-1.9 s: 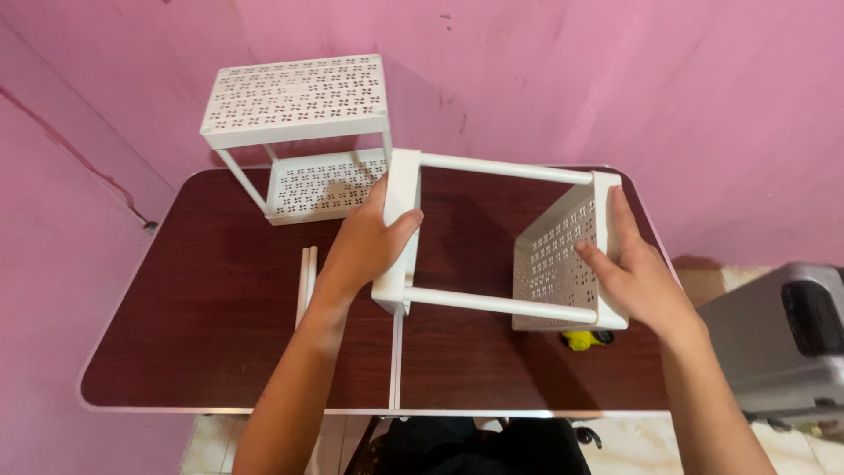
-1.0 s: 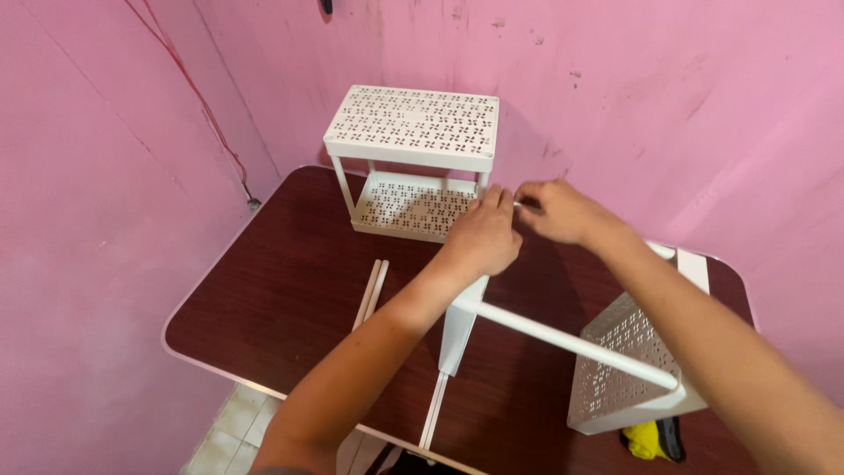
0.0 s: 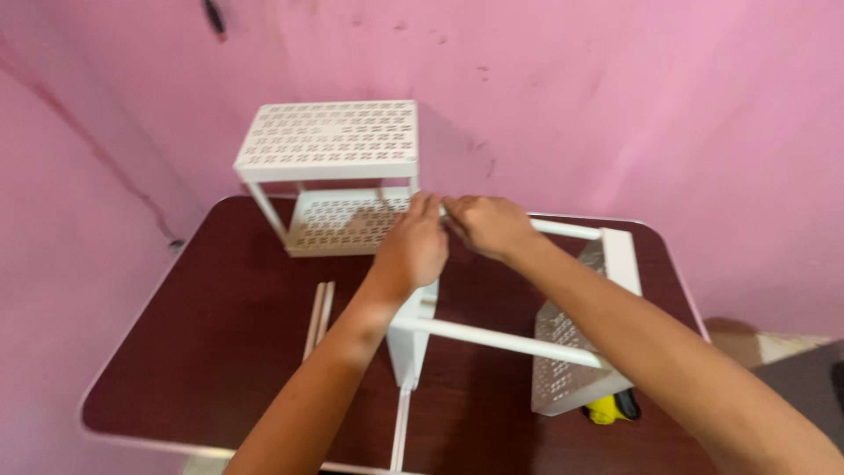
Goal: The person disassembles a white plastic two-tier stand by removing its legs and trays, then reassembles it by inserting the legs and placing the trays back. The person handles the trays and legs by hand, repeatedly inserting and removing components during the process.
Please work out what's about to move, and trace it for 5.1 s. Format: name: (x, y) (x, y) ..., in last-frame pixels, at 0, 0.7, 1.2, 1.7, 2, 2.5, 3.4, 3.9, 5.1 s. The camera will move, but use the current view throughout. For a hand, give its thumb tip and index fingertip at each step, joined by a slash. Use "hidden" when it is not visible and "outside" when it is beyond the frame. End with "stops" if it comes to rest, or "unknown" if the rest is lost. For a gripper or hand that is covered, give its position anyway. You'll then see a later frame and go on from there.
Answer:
white perforated plastic tray: (415, 306) (416, 303) (419, 310) (422, 310) (431, 309) (426, 305) (426, 306) (430, 307) (443, 284)
white perforated plastic tray: (585, 327) (585, 327) (585, 327) (585, 327) (585, 327) (585, 327) (585, 327) (608, 342) (608, 341)
white plastic leg tube: (522, 222) (524, 226) (527, 232) (532, 238) (540, 236) (540, 234) (536, 232) (566, 234) (534, 220)
left hand: (435, 232)/(430, 199) (438, 232)/(431, 200) (440, 240)/(433, 206) (450, 236)/(441, 200) (457, 235)/(453, 202) (451, 235)/(441, 200) (456, 242)/(430, 185) (535, 225)/(513, 180) (627, 253)/(610, 247)
right hand: (448, 222)/(451, 207) (449, 223)/(451, 205) (451, 228)/(449, 216) (454, 225)/(457, 235) (461, 226)/(460, 223) (458, 230)/(457, 216) (470, 228)/(462, 213) (612, 261)/(635, 217) (624, 289)/(652, 240)

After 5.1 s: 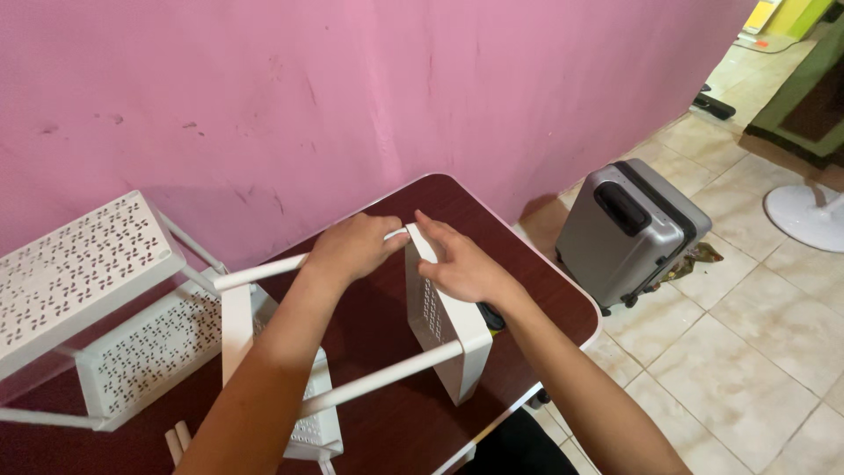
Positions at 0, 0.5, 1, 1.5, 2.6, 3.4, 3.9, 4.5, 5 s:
white perforated plastic tray: (444, 311) (440, 310) (439, 311) (441, 306) (438, 289) stops
white plastic leg tube: (311, 259) (310, 257) (308, 261) (315, 250) outside (229, 474) outside outside outside
left hand: (407, 236)/(396, 235) (400, 234)/(388, 233) (400, 239)/(384, 254) (407, 233)/(392, 236) (183, 455)/(173, 452) outside outside outside/(200, 469) (281, 428)/(250, 401)
right hand: (424, 267)/(420, 210) (416, 262)/(411, 208) (417, 267)/(407, 213) (421, 260)/(414, 210) outside outside/(239, 455) outside/(214, 469) outside/(353, 470) (349, 433)/(320, 420)

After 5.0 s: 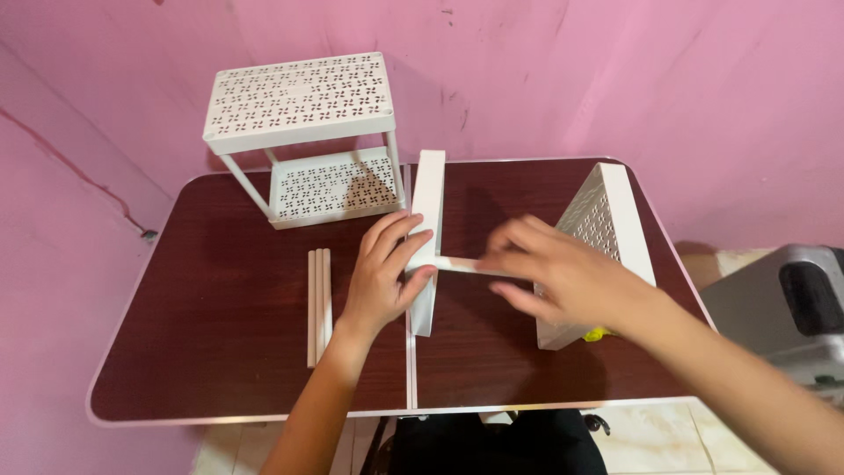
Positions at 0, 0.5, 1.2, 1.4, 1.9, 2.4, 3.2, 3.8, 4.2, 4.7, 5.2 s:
white perforated plastic tray: (425, 240) (426, 228) (425, 226) (424, 228) (424, 226) (427, 227) (424, 228) (425, 227) (425, 227) (423, 227) (409, 226)
white perforated plastic tray: (596, 251) (596, 251) (596, 251) (596, 251) (596, 251) (596, 251) (596, 251) (596, 251) (596, 251) (596, 251) (604, 231)
white plastic leg tube: (527, 273) (514, 261) (530, 260) (528, 255) (531, 255) (533, 253) (534, 252) (535, 249) (532, 247) (536, 245) (538, 248)
left hand: (437, 268)/(429, 235) (433, 254)/(418, 219) (440, 254)/(422, 221) (441, 252)/(422, 221) (441, 255)/(423, 223) (444, 256)/(427, 224) (439, 255)/(424, 224) (438, 253)/(425, 222) (436, 251)/(421, 220) (431, 251)/(419, 221) (414, 248)/(396, 217)
right hand: (504, 293)/(487, 271) (438, 258)/(438, 252) (447, 260)/(440, 253) (447, 261)/(446, 245) (445, 251)/(433, 256) (449, 258)/(436, 248) (449, 252)/(432, 244) (453, 256)/(438, 242) (451, 256)/(438, 237) (459, 252)/(448, 237) (481, 261)/(458, 233)

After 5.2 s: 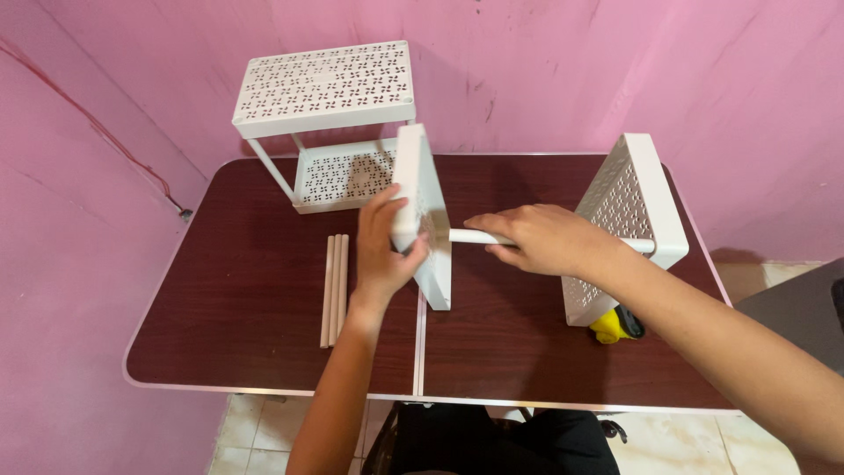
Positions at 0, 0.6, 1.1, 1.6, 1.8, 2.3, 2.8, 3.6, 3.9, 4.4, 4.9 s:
white perforated plastic tray: (422, 214) (424, 245) (451, 258) (461, 262) (461, 261) (476, 248) (508, 226) (529, 215) (532, 215) (531, 211) (536, 202)
white perforated plastic tray: (622, 227) (634, 229) (659, 236) (644, 251) (662, 265) (694, 313) (639, 317) (579, 298) stops
white plastic leg tube: (551, 241) (582, 244) (634, 235) (668, 223) (717, 228) outside (831, 328) (728, 335) (737, 348) (736, 341) (736, 341)
left hand: (424, 235)/(406, 203) (376, 263)/(351, 238) (389, 281)/(370, 263) (394, 286)/(378, 269) (391, 285)/(379, 270) (406, 269)/(396, 257) (458, 253)/(448, 241) (485, 244)/(475, 242) (487, 244)/(476, 240) (481, 244)/(476, 239) (487, 230)/(481, 225)
right hand: (488, 251)/(468, 222) (559, 253)/(546, 227) (611, 252)/(595, 205) (661, 246)/(657, 212) (708, 252)/(710, 221) outside (793, 342)/(790, 322) (672, 341)/(705, 311) (683, 353)/(712, 351) (600, 323)/(598, 309) (564, 244)/(564, 231)

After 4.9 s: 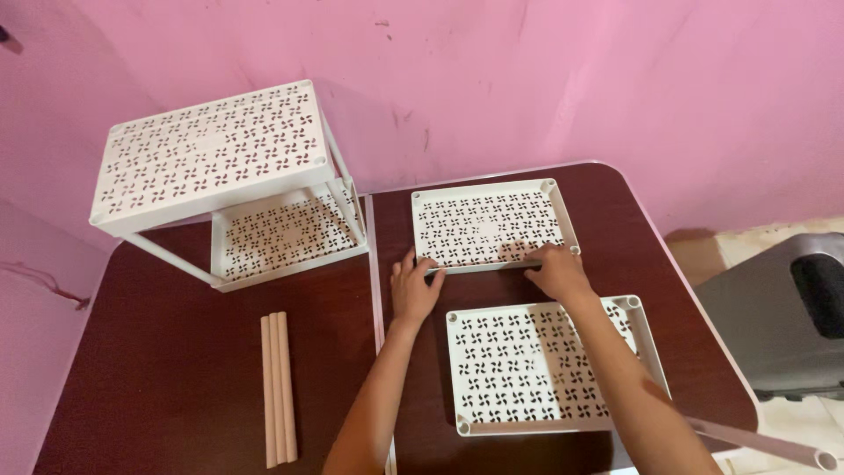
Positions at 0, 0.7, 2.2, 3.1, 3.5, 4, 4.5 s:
white perforated plastic tray: (492, 227) (510, 214) (514, 202) stops
white perforated plastic tray: (551, 367) (551, 367) (557, 343) (570, 340) stops
white plastic leg tube: (287, 387) (287, 387) (733, 422) (659, 370) (428, 329) (339, 359) (320, 362)
white plastic leg tube: (754, 441) (754, 441) (773, 439) (673, 386) (422, 350) (325, 374) (307, 371)
left hand: (443, 272)/(435, 267) (456, 257)/(446, 237) (676, 409)/(681, 399) (601, 413)/(606, 396) (431, 411)/(415, 378) (259, 416)/(250, 401) (277, 408)/(267, 389)
right hand: (529, 274)/(527, 259) (541, 266)/(547, 249) (707, 391)/(687, 408) (646, 382)/(641, 363) (415, 370)/(411, 345) (319, 400)/(332, 347) (298, 392)/(305, 352)

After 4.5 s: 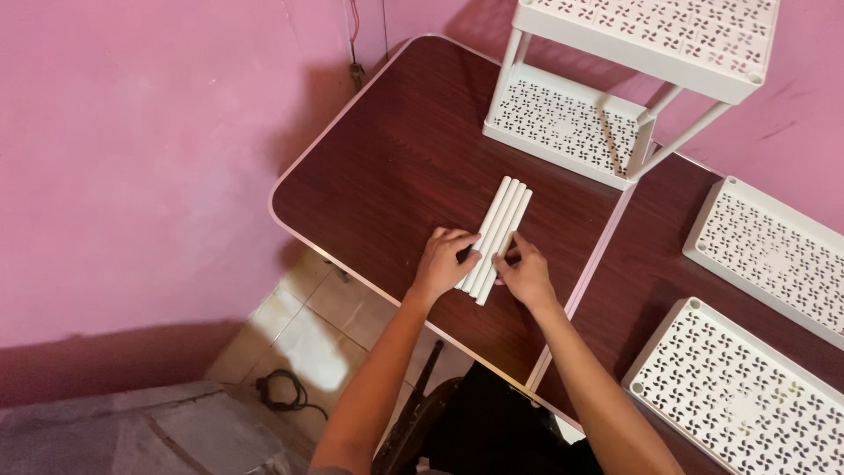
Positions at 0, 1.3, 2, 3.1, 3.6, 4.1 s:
white perforated plastic tray: (749, 402) (749, 402) (743, 400) (792, 276) (792, 251) (805, 245)
left hand: (478, 255)/(478, 236) (510, 245)/(512, 230) (648, 352)/(641, 316) (704, 232)/(701, 217) (700, 215)/(700, 202) (722, 207)/(716, 198)
right hand: (495, 257)/(515, 232) (609, 323)/(614, 300) outside outside outside outside

